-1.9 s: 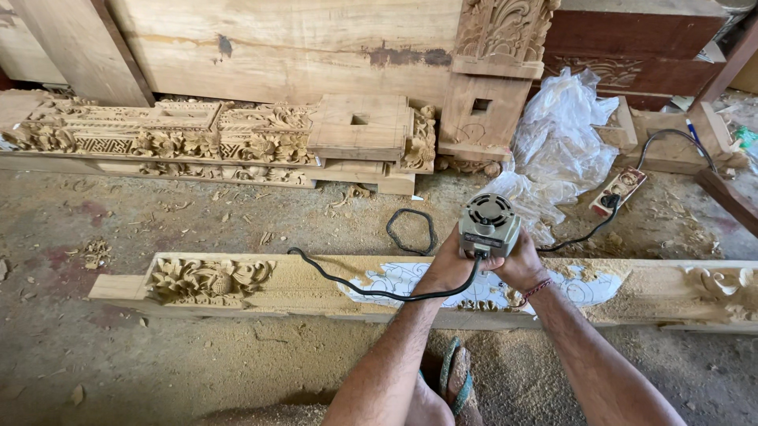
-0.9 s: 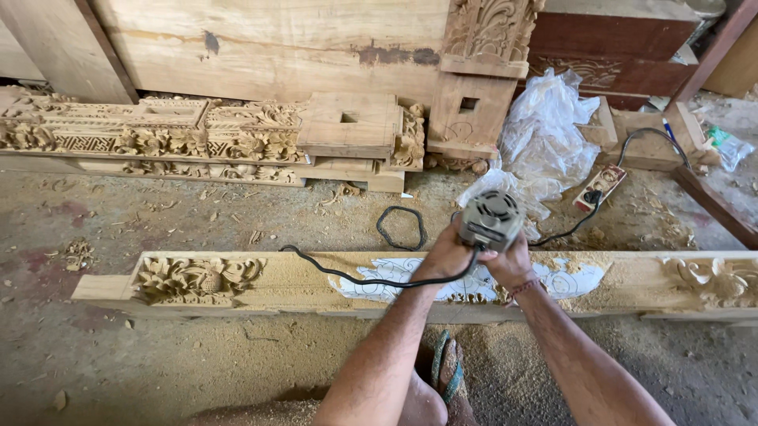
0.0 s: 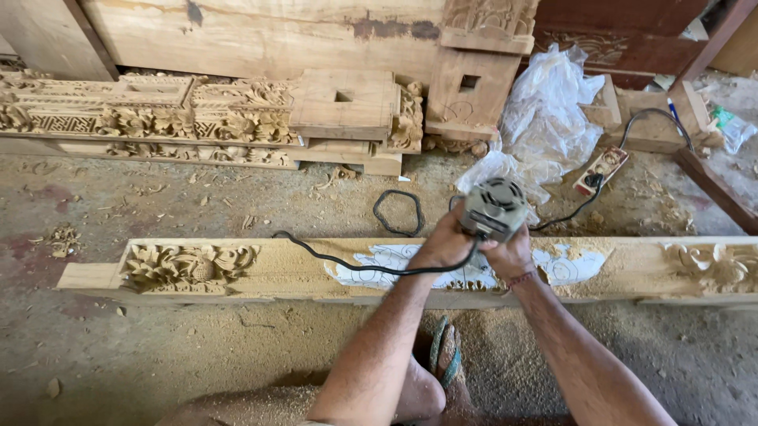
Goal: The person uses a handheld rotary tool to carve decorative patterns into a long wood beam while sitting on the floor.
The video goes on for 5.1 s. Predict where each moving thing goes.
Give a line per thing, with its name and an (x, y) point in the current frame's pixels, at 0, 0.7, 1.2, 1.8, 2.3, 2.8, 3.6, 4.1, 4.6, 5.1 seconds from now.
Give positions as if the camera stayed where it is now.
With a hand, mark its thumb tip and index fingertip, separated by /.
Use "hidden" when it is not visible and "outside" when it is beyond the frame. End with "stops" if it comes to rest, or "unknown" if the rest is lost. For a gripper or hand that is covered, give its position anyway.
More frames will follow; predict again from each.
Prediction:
grey corded handheld wood router: (494, 212) (486, 209) (486, 209) (485, 209) (490, 214) (479, 207) (486, 212) (497, 216) stops
right hand: (462, 235)/(472, 214) (468, 228)/(477, 219) (478, 232)/(476, 227) (465, 235)/(478, 219) (459, 235)/(475, 220) (458, 233)/(471, 211) (453, 232)/(475, 202) (465, 237)/(483, 207) stops

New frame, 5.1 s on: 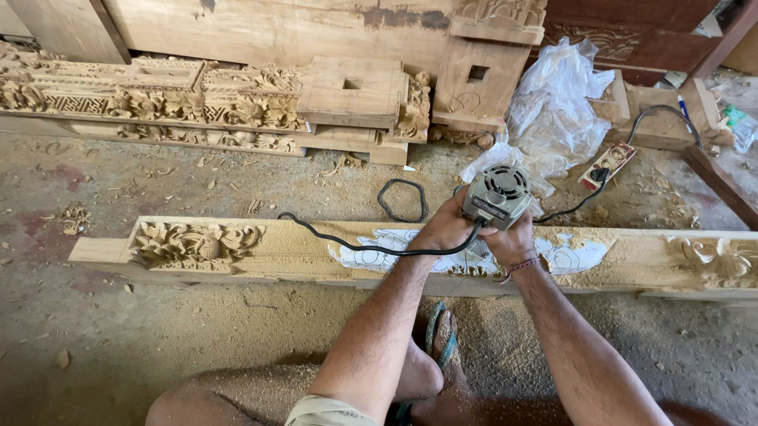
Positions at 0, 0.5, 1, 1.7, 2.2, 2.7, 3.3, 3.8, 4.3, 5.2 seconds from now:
right hand: (466, 223)/(477, 202) (463, 219)/(475, 198) (468, 216)/(483, 193) (503, 207)/(495, 208) (506, 203)/(496, 199) (504, 205)/(496, 201) (479, 225)/(487, 208) (458, 224)/(484, 198) (462, 230)/(492, 203) (504, 197)/(497, 191)

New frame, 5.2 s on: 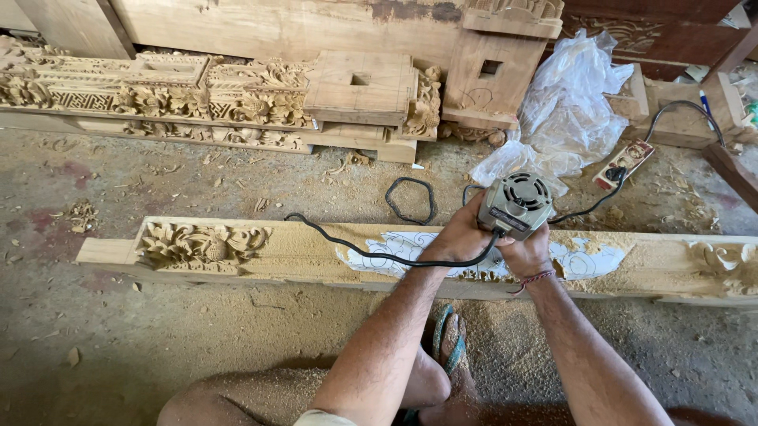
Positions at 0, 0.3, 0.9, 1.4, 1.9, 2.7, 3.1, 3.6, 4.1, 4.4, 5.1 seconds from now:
right hand: (516, 201)/(509, 195) (523, 200)/(508, 198) (532, 192)/(517, 189) (478, 216)/(506, 189) (488, 205)/(510, 182) (507, 196)/(517, 180) (518, 192)/(518, 180) (528, 187)/(519, 179) (535, 189)/(517, 182) (505, 192)/(508, 181) (466, 212)/(490, 182)

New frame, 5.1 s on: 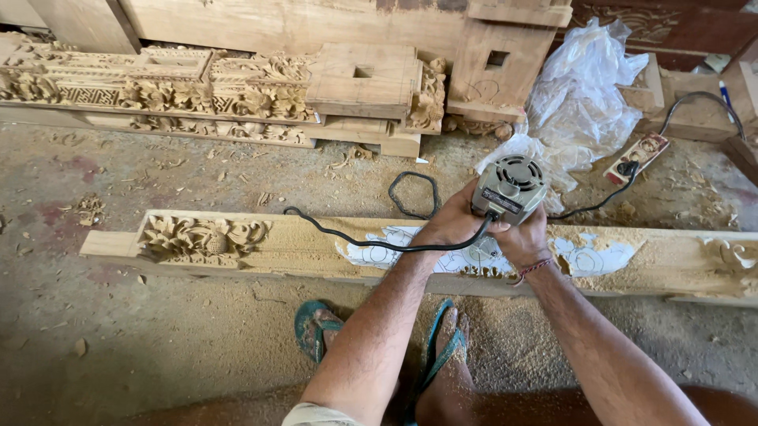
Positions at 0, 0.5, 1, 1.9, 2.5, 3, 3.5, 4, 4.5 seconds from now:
grey corded handheld wood router: (510, 192) (494, 185) (551, 154) (493, 174) (459, 191) (466, 190) (472, 191) (493, 197) (479, 188)
left hand: (511, 229)/(503, 186) (499, 225)/(492, 183) (486, 268)/(473, 233) (467, 207)/(442, 164) (474, 226)/(465, 190) (477, 225)/(466, 185) (479, 223)/(466, 184) (502, 230)/(487, 185) (485, 224)/(476, 180)
right hand: (468, 206)/(493, 176) (447, 218)/(484, 178) (522, 186)/(572, 136) (463, 203)/(497, 159) (443, 220)/(455, 184) (450, 219)/(458, 187) (444, 221)/(454, 192) (460, 211)/(471, 184) (459, 215)/(473, 189)

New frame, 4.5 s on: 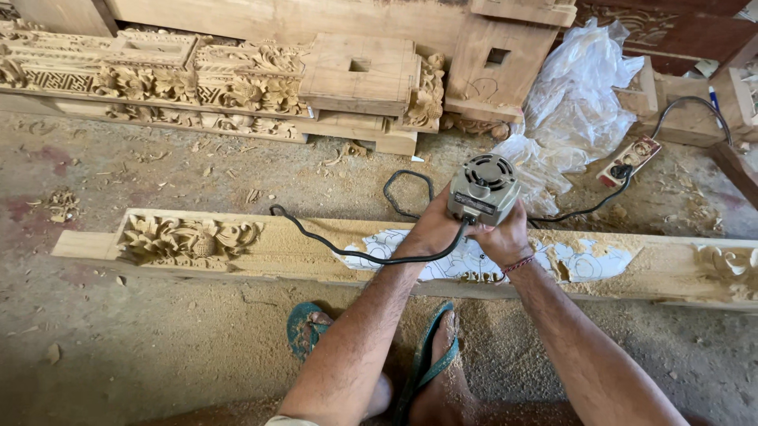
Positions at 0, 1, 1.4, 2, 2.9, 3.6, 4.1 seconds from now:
right hand: (463, 218)/(477, 192) (438, 235)/(480, 191) (439, 231)/(482, 190) (438, 227)/(479, 190) (433, 218)/(475, 187) (439, 219)/(473, 190) (443, 214)/(467, 190)

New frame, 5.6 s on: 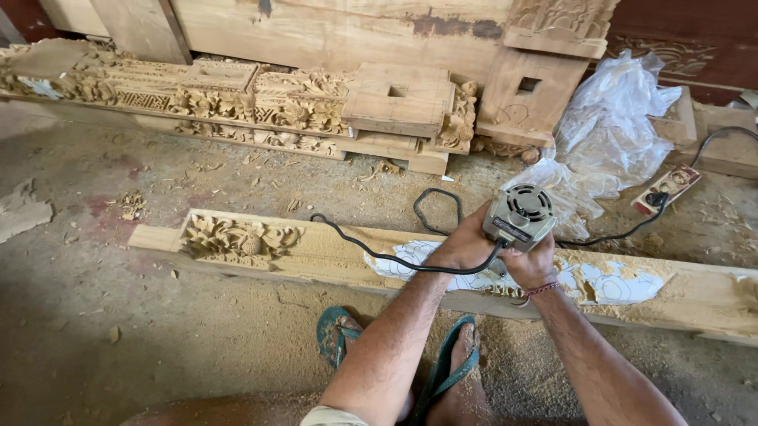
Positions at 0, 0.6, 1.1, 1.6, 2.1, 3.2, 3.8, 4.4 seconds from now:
grey corded handheld wood router: (520, 219) (515, 217) (509, 208) (482, 197) (478, 195) (480, 196) (482, 195) (489, 200)
left hand: (517, 253)/(513, 209) (514, 252)/(514, 208) (508, 244)/(505, 202) (496, 231)/(491, 198) (493, 230)/(487, 202) (470, 241)/(453, 224) (475, 266)/(469, 251) (501, 240)/(478, 199)
right hand: (471, 242)/(512, 206) (491, 221)/(501, 211) (518, 190)/(495, 196) (456, 223)/(486, 180) (459, 229)/(482, 183) (453, 233)/(480, 185) (460, 231)/(486, 189) (465, 230)/(485, 193)

